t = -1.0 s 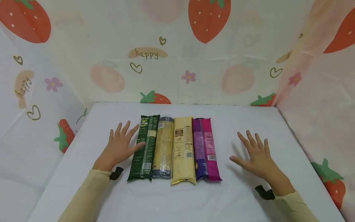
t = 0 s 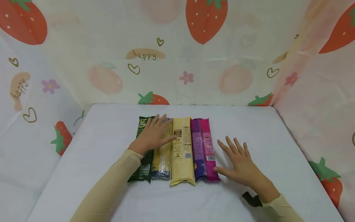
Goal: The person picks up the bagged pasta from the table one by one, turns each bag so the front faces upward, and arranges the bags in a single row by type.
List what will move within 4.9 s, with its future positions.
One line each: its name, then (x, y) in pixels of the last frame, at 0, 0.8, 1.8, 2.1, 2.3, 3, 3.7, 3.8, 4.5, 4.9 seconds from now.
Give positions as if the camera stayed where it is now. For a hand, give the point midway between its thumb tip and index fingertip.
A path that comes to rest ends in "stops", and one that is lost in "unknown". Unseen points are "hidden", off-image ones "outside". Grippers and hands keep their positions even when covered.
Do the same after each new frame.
purple and pink pasta bag: (204, 149) (204, 149) (204, 149) (203, 150) (204, 150) (207, 148) (201, 144) stops
left hand: (173, 127) (191, 123) (196, 124) (195, 125) (195, 125) (196, 121) (189, 112) (187, 112) (185, 114) (184, 111)
right hand: (211, 152) (201, 160) (199, 162) (200, 160) (201, 161) (206, 160) (202, 158) (201, 157) (203, 153) (204, 152)

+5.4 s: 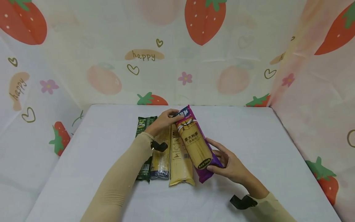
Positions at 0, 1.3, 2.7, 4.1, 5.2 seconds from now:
purple and pink pasta bag: (196, 142) (201, 135) (216, 133) stops
left hand: (179, 114) (189, 114) (205, 118) (206, 121) (178, 119)
right hand: (203, 150) (206, 147) (219, 142) (224, 145) (192, 152)

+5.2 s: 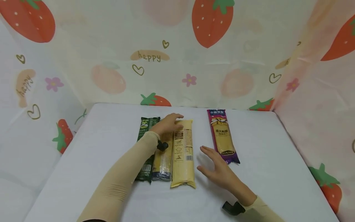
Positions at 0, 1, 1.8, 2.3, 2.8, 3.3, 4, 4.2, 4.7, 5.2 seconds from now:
pale yellow pasta bag: (183, 153) (183, 153) (184, 153) (186, 153) (189, 151) (191, 147) (194, 144) (195, 143) stops
left hand: (181, 121) (181, 125) (181, 126) (182, 126) (181, 119) (179, 115) (179, 119) (179, 117) (178, 113) (176, 113)
right hand: (195, 154) (179, 165) (183, 165) (186, 164) (190, 162) (193, 159) (196, 155) (197, 154) (194, 154) (196, 152)

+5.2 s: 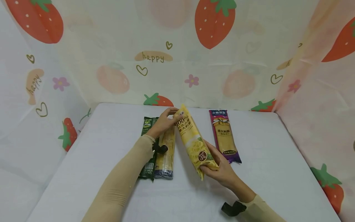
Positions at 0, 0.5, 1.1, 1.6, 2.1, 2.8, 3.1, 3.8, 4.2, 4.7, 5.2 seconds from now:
pale yellow pasta bag: (195, 141) (195, 138) (193, 140) (195, 140) (197, 139) (199, 136) stops
left hand: (179, 113) (178, 114) (178, 116) (184, 118) (188, 119) (192, 119) (193, 119) (193, 120) (193, 121) (192, 121) (182, 120)

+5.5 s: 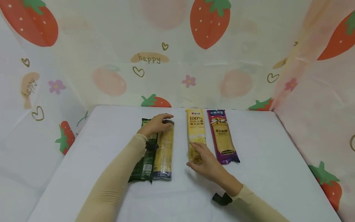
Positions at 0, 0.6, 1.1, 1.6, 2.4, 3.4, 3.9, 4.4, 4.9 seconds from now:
clear pasta bag with blue ends: (164, 150) (164, 150) (164, 150) (165, 151) (172, 151) (175, 146) (175, 145) stops
right hand: (186, 150) (166, 160) (159, 160) (161, 162) (169, 162) (178, 156) (178, 155) (179, 152) (179, 152)

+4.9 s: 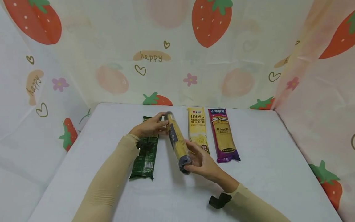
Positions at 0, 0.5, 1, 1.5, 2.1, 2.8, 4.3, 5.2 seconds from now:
clear pasta bag with blue ends: (177, 141) (178, 139) (178, 139) (176, 137) (175, 135) stops
left hand: (168, 117) (166, 113) (166, 113) (170, 113) (173, 113) (173, 113) (166, 117) (152, 121)
right hand: (180, 150) (183, 148) (182, 150) (177, 149) (176, 144) (175, 143) (168, 148) (149, 158)

